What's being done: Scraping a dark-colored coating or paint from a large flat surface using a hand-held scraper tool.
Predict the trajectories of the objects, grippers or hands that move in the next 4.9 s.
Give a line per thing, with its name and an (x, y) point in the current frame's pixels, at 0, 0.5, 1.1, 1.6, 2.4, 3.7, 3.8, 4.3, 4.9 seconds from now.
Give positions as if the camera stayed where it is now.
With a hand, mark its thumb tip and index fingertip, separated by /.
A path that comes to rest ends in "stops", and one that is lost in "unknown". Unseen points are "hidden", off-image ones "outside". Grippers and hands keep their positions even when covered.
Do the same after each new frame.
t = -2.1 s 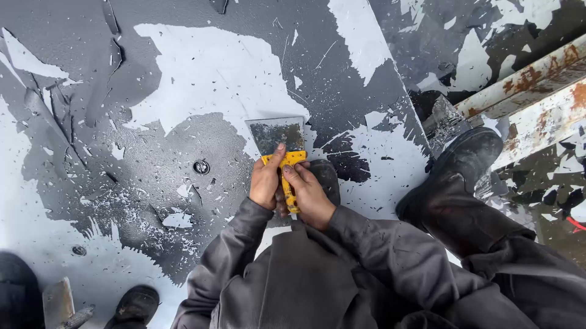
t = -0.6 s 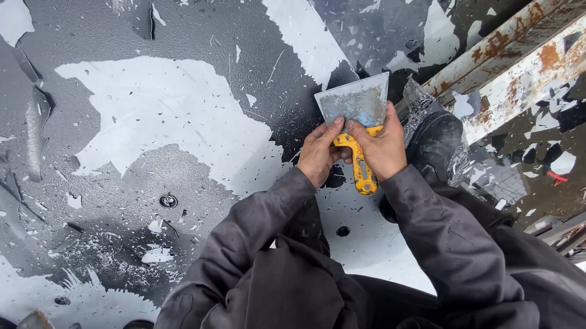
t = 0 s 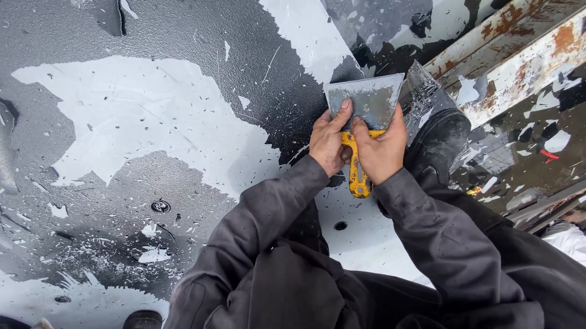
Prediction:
yellow-handled wide metal scraper: (362, 124) (341, 139) (354, 140) (358, 118) (356, 113) (267, 114) (284, 107) (262, 106) (371, 121)
left hand: (344, 102)/(353, 109) (323, 117)/(333, 122) (335, 115)/(342, 126) (341, 100)/(351, 107) (332, 94)/(343, 98) (238, 102)/(257, 97) (254, 96)/(277, 100) (232, 94)/(249, 99) (347, 101)/(359, 104)
right hand: (355, 121)/(370, 101) (335, 133)/(347, 115) (349, 133)/(362, 117) (354, 116)/(366, 100) (347, 112)/(354, 94) (260, 112)/(277, 77) (276, 111)/(294, 80) (254, 105)/(266, 80) (361, 119)/(374, 98)

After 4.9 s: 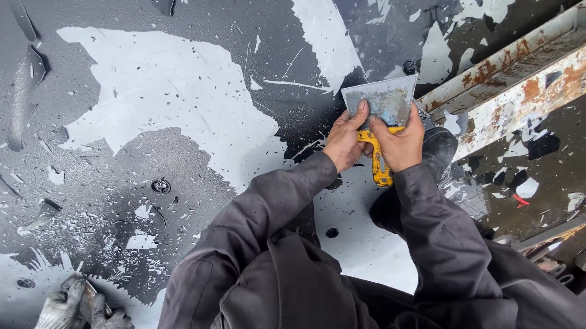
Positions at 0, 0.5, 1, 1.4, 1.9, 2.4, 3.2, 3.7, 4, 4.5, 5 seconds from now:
yellow-handled wide metal scraper: (380, 122) (374, 118) (362, 124) (366, 122) (356, 108) (229, 125) (345, 125) (315, 126) (350, 129) (350, 129) (322, 124)
left hand: (359, 103)/(369, 108) (353, 99)/(363, 103) (340, 104)/(351, 110) (348, 102)/(358, 108) (334, 95)/(345, 102) (201, 125)/(228, 107) (330, 102)/(337, 111) (298, 105)/(305, 113) (337, 107)/(342, 115) (336, 105)/(345, 110) (308, 101)/(315, 107)
right hand: (372, 119)/(385, 101) (366, 114)/(377, 97) (354, 122)/(365, 103) (362, 117)/(374, 102) (350, 107)/(361, 90) (226, 131)/(236, 97) (340, 116)/(354, 102) (310, 121)/(322, 106) (344, 124)/(359, 113) (346, 120)/(362, 107) (320, 116)/(330, 105)

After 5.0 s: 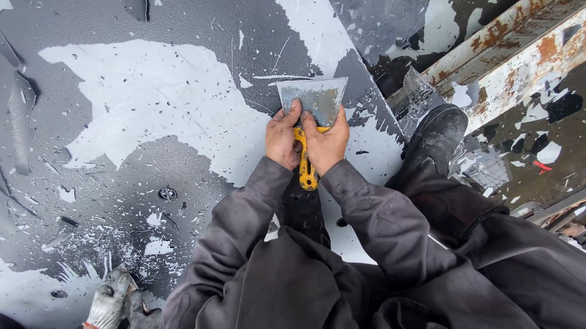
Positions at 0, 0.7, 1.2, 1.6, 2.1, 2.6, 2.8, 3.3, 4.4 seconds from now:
yellow-handled wide metal scraper: (310, 122) (276, 100) (308, 129) (299, 126) (306, 44) (311, 124) (307, 122) (311, 114) (278, 44)
left hand: (295, 99)/(303, 105) (254, 88)/(265, 97) (288, 109)/(298, 115) (280, 98)/(289, 114) (278, 15)/(291, 37) (292, 101)/(299, 111) (289, 96)/(298, 107) (288, 90)/(299, 98) (240, 52)/(263, 66)
right hand: (308, 114)/(318, 102) (269, 94)/(278, 77) (307, 119)/(313, 112) (305, 116)/(310, 114) (310, 29)/(315, 26) (316, 112)/(318, 111) (312, 107)/(314, 104) (316, 99)/(322, 95) (262, 32)/(263, 3)

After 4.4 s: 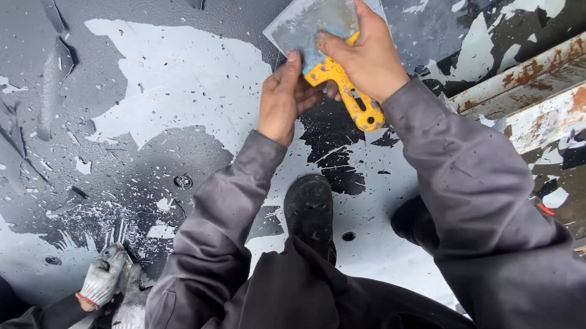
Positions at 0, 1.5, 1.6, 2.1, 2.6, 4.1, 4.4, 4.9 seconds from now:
yellow-handled wide metal scraper: (331, 53) (378, 99) (369, 86) (355, 85) (358, 97) (398, 104) (354, 141) (332, 137)
left hand: (291, 56)/(310, 72) (312, 158)/(304, 158) (311, 156)/(303, 157) (310, 158)/(300, 158) (308, 158)/(298, 159) (312, 158)/(302, 159) (307, 153)/(300, 156) (327, 112)/(333, 125)
right hand: (321, 39)/(325, 11) (365, 104)/(377, 69) (362, 93)/(377, 46) (346, 94)/(360, 48) (347, 102)/(366, 62) (378, 115)/(391, 84) (353, 130)/(362, 130) (343, 131)/(345, 131)

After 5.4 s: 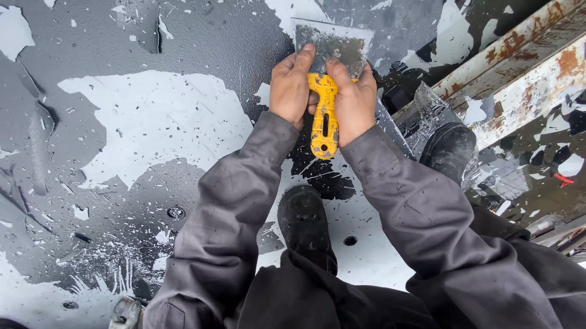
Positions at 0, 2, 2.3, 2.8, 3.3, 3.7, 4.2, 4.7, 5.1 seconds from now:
yellow-handled wide metal scraper: (329, 75) (283, 58) (272, 67) (299, 44) (305, 70) (313, 70) (320, 52) (292, 86) (294, 99)
left hand: (310, 46)/(318, 60) (273, 77)/(257, 62) (271, 87)/(250, 75) (211, 98)/(190, 83) (215, 97)/(192, 77) (213, 99)/(194, 80) stops
right hand: (334, 62)/(342, 61) (298, 4)/(302, 26) (268, 2)/(279, 27) outside/(319, 19) outside/(324, 22) outside/(329, 15) (340, 12)/(342, 27) (279, 19)/(292, 30) (266, 40)/(281, 40)

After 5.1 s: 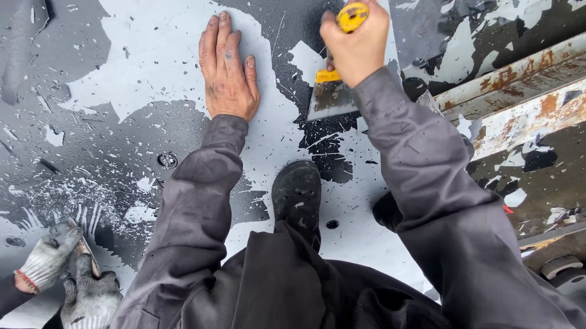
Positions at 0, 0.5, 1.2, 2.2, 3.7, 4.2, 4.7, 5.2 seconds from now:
yellow-handled wide metal scraper: (335, 80) (333, 82) (340, 78) (334, 83) (381, 58) (400, 77) (349, 76) (337, 73)
right hand: (324, 14)/(341, 17) (331, 9)/(341, 15) (328, 16)/(347, 20) (325, 35)/(343, 44) outside/(412, 5) (440, 16)/(458, 25) (364, 10)/(377, 25) (350, 5)/(375, 26)

